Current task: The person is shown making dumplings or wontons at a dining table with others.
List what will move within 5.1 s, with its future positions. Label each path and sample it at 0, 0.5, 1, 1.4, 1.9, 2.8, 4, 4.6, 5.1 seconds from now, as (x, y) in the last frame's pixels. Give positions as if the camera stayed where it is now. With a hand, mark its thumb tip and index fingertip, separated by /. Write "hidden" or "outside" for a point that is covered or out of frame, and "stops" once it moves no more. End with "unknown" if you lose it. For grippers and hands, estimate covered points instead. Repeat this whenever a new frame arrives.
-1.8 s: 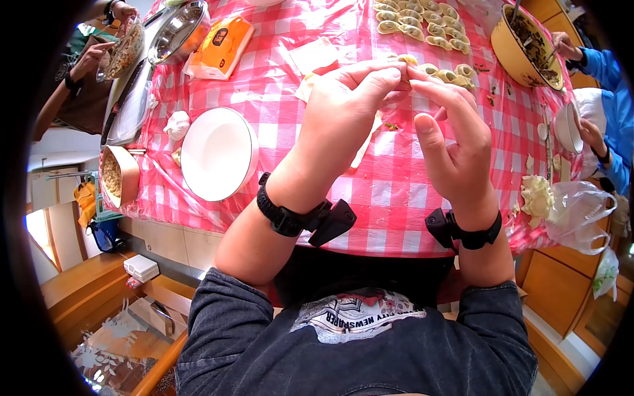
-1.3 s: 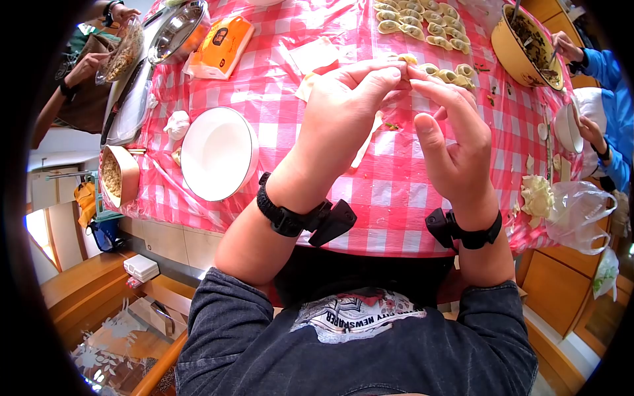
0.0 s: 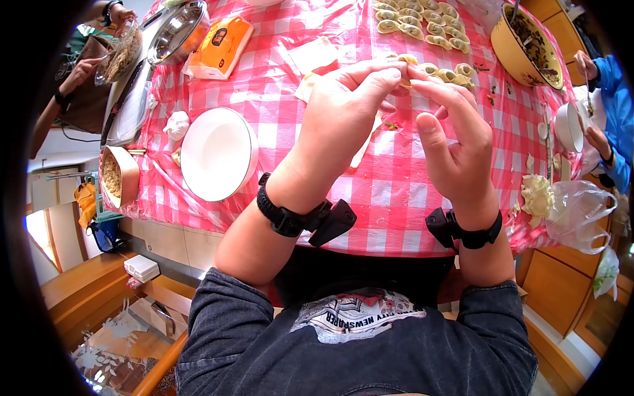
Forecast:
right hand: (416, 112)/(419, 84) (424, 112)/(420, 83) (423, 111)/(421, 84) (425, 110)/(422, 83) (435, 111)/(426, 83) (448, 109)/(434, 85) (427, 110)/(423, 86) (431, 109)/(427, 82) unknown

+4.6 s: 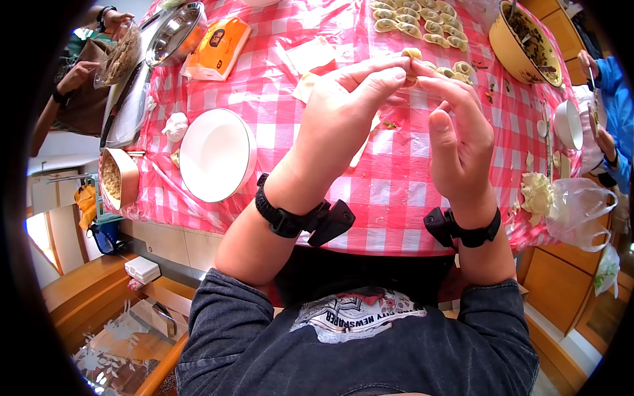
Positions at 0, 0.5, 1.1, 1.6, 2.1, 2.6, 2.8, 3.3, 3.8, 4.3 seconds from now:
folded yellow wonton: (411, 62) (412, 60) (414, 58) (416, 56) (416, 57) (418, 56) stops

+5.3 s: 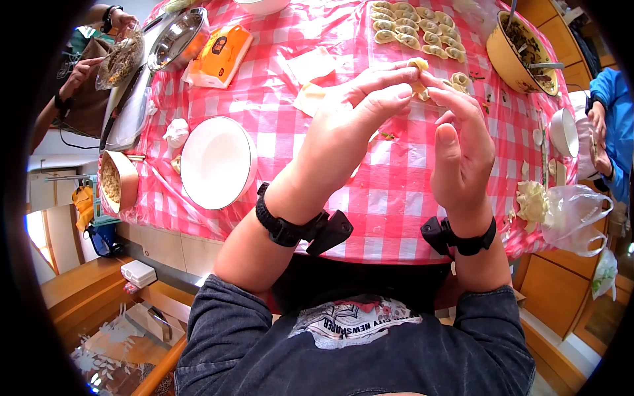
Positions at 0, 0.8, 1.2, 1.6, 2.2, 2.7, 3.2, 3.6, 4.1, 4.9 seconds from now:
left hand: (400, 88)/(417, 69) (400, 91)/(418, 71) (401, 90)/(419, 69) (400, 86)/(418, 69) (399, 86)/(418, 71) (400, 85)/(419, 72) (393, 83)/(414, 70) (395, 81)/(415, 70) (387, 80)/(414, 70) (366, 70)/(399, 63)
right hand: (438, 121)/(435, 89) (438, 121)/(435, 89) (437, 120)/(435, 89) (435, 120)/(434, 88) (436, 120)/(434, 89) (437, 120)/(435, 90) (435, 121)/(434, 90) (436, 121)/(434, 90) (430, 123)/(431, 94) (451, 123)/(447, 94)

